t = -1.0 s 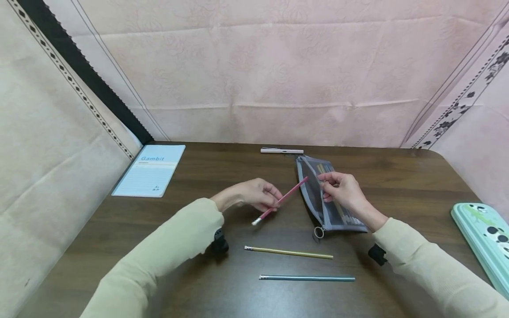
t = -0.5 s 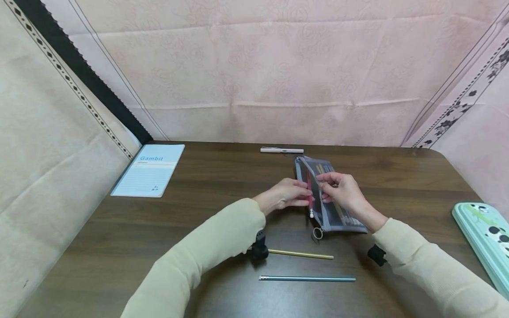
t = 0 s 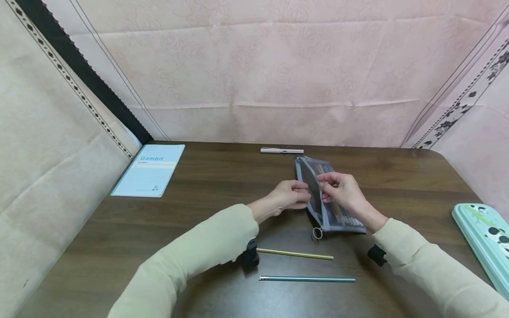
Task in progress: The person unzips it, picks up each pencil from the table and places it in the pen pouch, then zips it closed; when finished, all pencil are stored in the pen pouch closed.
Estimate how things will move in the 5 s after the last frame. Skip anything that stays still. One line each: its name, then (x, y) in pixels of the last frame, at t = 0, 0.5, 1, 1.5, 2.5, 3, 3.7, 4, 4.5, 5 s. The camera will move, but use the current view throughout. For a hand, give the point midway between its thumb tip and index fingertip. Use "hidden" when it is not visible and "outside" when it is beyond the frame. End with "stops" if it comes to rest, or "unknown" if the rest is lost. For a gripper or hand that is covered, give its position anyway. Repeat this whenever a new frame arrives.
yellow pencil: (289, 253) (289, 253) (288, 254) (285, 254) (303, 194) (315, 190) hidden hidden hidden hidden
light blue pencil: (307, 279) (307, 279) (307, 279) (307, 279) (307, 279) (307, 279) (307, 279) (307, 279) (307, 280) (296, 261)
left hand: (308, 193) (285, 245) (280, 254) (274, 251) (302, 192) (315, 190) (303, 253) (300, 279) (296, 280) (283, 264)

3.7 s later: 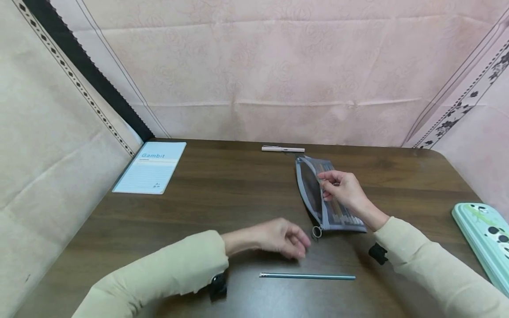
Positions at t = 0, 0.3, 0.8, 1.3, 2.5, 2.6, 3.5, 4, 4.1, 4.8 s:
light blue pencil: (307, 276) (307, 276) (308, 278) (296, 259) (317, 190) (318, 191) hidden hidden hidden hidden
gray mesh pen pouch: (327, 195) (328, 195) (328, 196) (327, 195) (328, 197) (328, 197) (313, 205) (310, 208) (308, 208) (293, 196)
left hand: (304, 250) (300, 276) (296, 277) (284, 261) (314, 193) (312, 193) (276, 182) (270, 193) (267, 193) (254, 187)
right hand: (318, 181) (319, 181) (320, 181) (320, 181) (318, 182) (318, 183) (314, 201) (331, 204) (342, 204) (332, 199)

